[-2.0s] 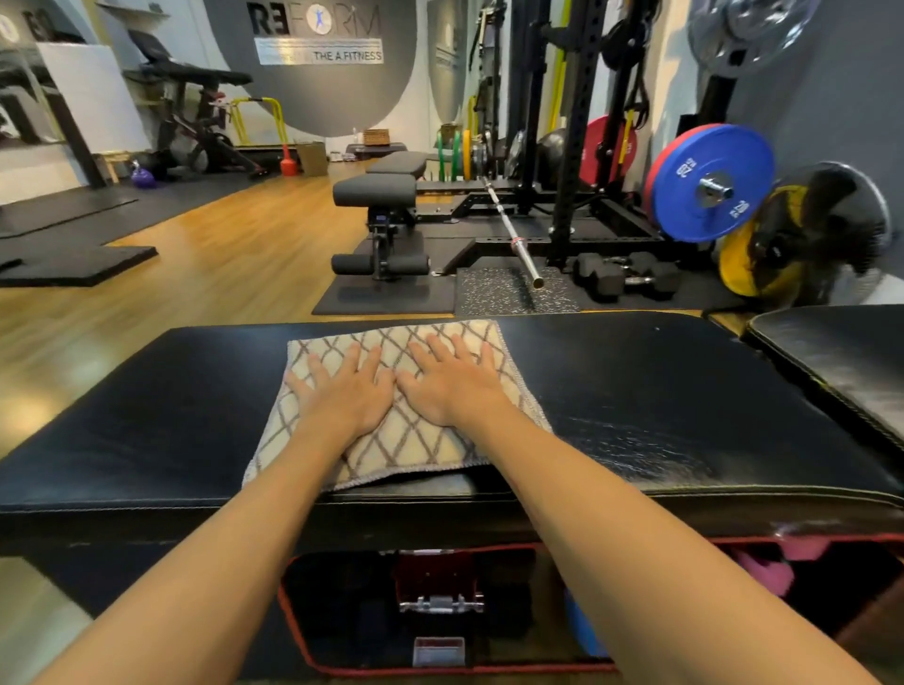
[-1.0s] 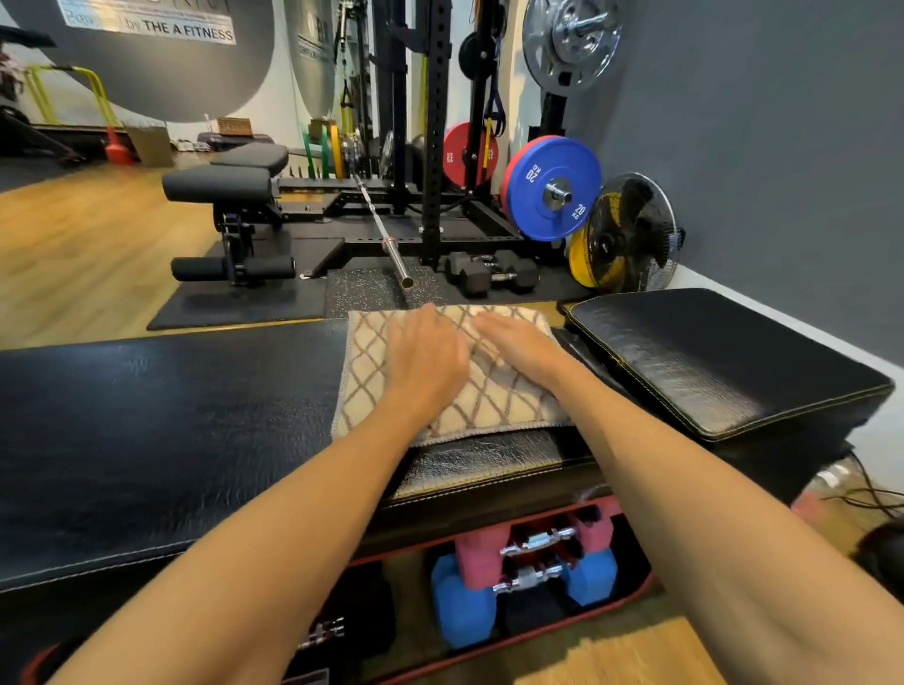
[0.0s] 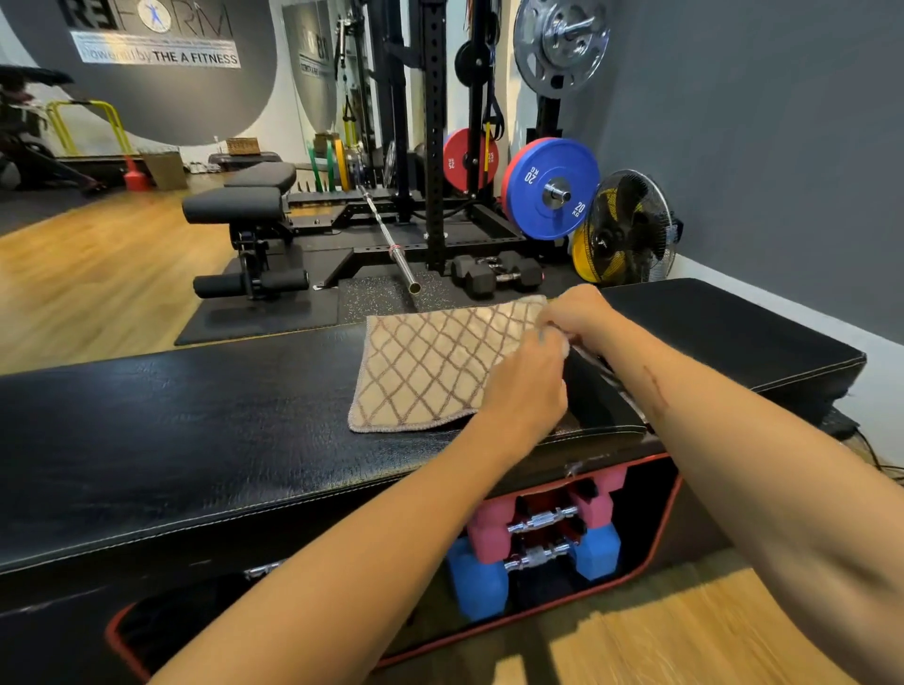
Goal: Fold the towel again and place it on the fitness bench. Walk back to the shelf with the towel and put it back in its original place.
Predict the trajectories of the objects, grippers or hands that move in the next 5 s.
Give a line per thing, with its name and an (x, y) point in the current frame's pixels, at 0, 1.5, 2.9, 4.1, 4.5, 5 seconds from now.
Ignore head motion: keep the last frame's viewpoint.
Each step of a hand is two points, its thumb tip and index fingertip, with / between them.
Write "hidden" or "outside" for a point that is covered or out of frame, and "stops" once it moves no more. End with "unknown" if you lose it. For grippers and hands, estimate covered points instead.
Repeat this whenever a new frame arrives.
beige diamond-patterned towel: (452, 364) (398, 347) (327, 254) hidden hidden hidden
left hand: (548, 367)/(559, 329) (391, 402)/(371, 379) (259, 204)/(265, 232) unknown
right hand: (543, 323)/(549, 323) (418, 373)/(420, 376) (337, 169)/(379, 207) unknown

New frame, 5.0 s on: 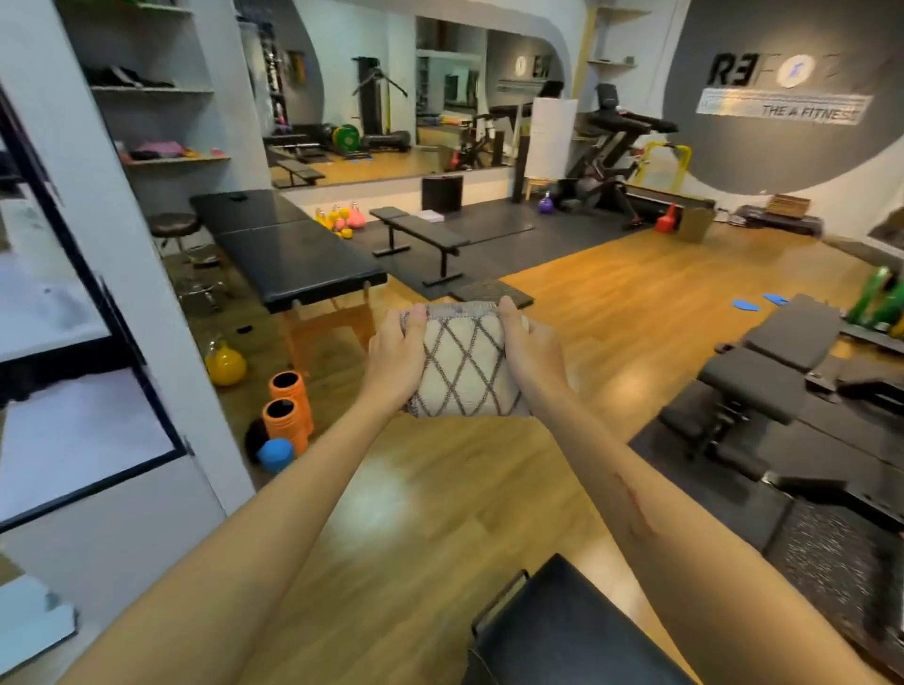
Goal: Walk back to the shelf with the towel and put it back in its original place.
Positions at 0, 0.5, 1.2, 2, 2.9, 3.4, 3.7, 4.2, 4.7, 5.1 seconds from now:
beige diamond-patterned towel: (463, 362) (351, 284) (353, 206) (374, 165) (367, 140) (359, 129) (344, 126) (310, 114) (294, 112) (279, 112)
left hand: (418, 303)/(426, 321) (306, 238)/(316, 254) (325, 176)/(330, 188) (355, 146)/(358, 156) (351, 125)/(352, 134) (344, 117)/(347, 125) (331, 113)/(332, 118) (298, 104)/(301, 108) (283, 103)/(284, 106) (267, 103)/(266, 105)
right hand: (503, 301)/(500, 351) (378, 243)/(374, 256) (368, 184)/(365, 192) (379, 149)/(381, 153) (373, 126)/(372, 133) (364, 117)/(362, 123) (348, 115)/(345, 120) (314, 104)/(313, 109) (297, 103)/(294, 108) (282, 104)/(280, 105)

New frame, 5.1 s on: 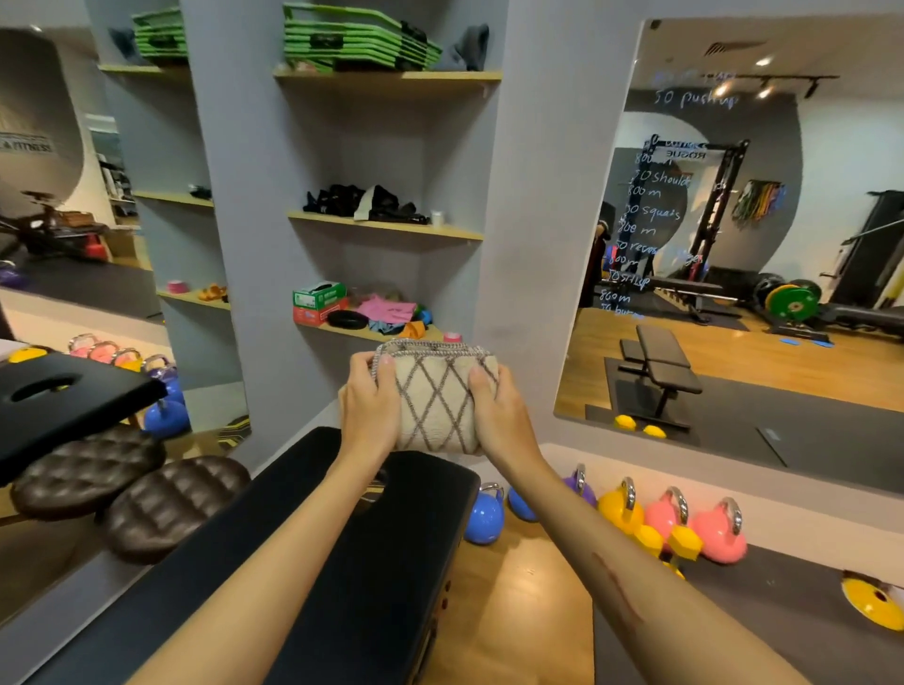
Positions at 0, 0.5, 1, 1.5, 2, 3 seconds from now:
beige diamond-patterned towel: (435, 398) (461, 319) (472, 264) (467, 202) (453, 187) (445, 220)
left hand: (384, 353)/(387, 356) (429, 288)/(431, 293) (447, 240)/(445, 246) (446, 179)/(446, 185) (430, 169)/(430, 176) (437, 207)/(437, 211)
right hand: (474, 365)/(473, 362) (485, 299)/(483, 305) (491, 246)/(488, 254) (484, 188)/(481, 197) (454, 194)/(468, 173) (437, 227)/(448, 215)

